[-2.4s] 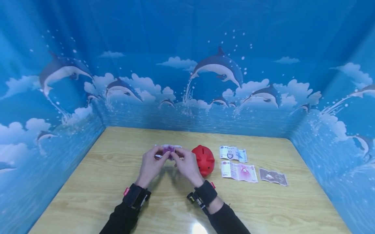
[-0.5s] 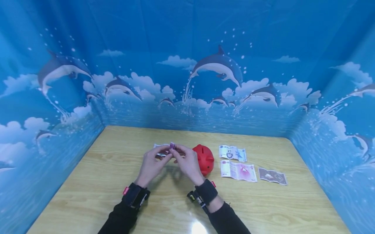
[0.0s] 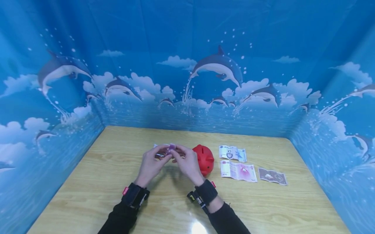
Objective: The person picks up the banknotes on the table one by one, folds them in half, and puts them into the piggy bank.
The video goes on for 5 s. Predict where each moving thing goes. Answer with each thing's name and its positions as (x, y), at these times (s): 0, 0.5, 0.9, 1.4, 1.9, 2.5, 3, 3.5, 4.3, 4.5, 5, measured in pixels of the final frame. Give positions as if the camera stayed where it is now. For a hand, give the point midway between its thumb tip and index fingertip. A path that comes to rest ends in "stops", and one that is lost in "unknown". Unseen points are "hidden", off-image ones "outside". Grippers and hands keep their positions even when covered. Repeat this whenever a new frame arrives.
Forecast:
purple banknote: (171, 148) (172, 149) (173, 149) (174, 149) (174, 149) (174, 150) (174, 149) (175, 150) (180, 149) (180, 147) (184, 142)
left hand: (170, 152) (171, 153) (172, 153) (172, 153) (172, 154) (171, 153) (171, 153) (172, 154) (176, 156) (177, 154) (181, 151)
right hand: (170, 148) (171, 148) (172, 147) (172, 148) (172, 147) (172, 149) (171, 149) (173, 149) (178, 145) stops

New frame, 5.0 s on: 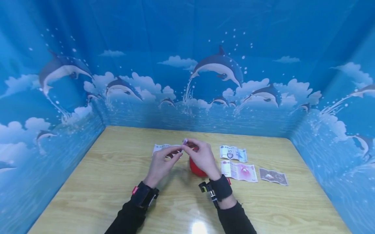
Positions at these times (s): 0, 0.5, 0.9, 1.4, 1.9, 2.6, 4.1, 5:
purple banknote: (185, 142) (192, 138) (196, 136) (199, 137) (203, 137) (205, 143) stops
left hand: (181, 151) (188, 146) (192, 144) (196, 144) (199, 145) (202, 150) (204, 154) (204, 157)
right hand: (181, 144) (188, 141) (192, 138) (195, 139) (200, 139) (201, 145) (203, 146) (201, 149)

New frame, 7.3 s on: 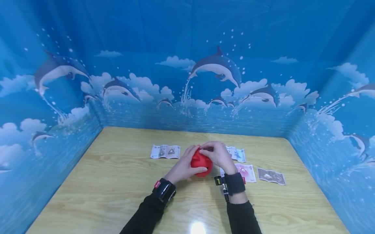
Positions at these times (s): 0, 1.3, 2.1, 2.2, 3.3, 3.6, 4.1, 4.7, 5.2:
left hand: (203, 157) (203, 157) (202, 157) (201, 157) (170, 158) (168, 160) (166, 163) (160, 160) (161, 163)
right hand: (199, 151) (200, 151) (201, 147) (200, 147) (171, 162) (171, 161) (168, 168) (168, 167) (169, 170)

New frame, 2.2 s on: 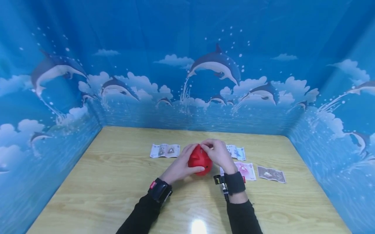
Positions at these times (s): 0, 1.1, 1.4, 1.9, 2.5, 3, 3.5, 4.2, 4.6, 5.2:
pale brownish banknote: (165, 151) (165, 151) (165, 150) (165, 154) (165, 156) (164, 157) (164, 157) (164, 158) (164, 156) (168, 148)
left hand: (201, 156) (170, 157) (168, 159) (166, 162) (160, 160) (160, 162) (160, 162) (159, 159) (161, 153) (162, 144)
right hand: (200, 146) (170, 161) (170, 161) (168, 167) (167, 166) (168, 169) (168, 169) (167, 169) (167, 156) (170, 145)

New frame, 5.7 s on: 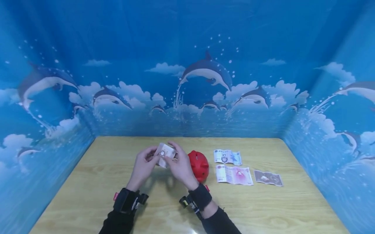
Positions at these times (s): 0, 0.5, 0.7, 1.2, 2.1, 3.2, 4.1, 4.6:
left hand: (160, 152) (160, 151) (162, 151) (167, 153) (167, 155) stops

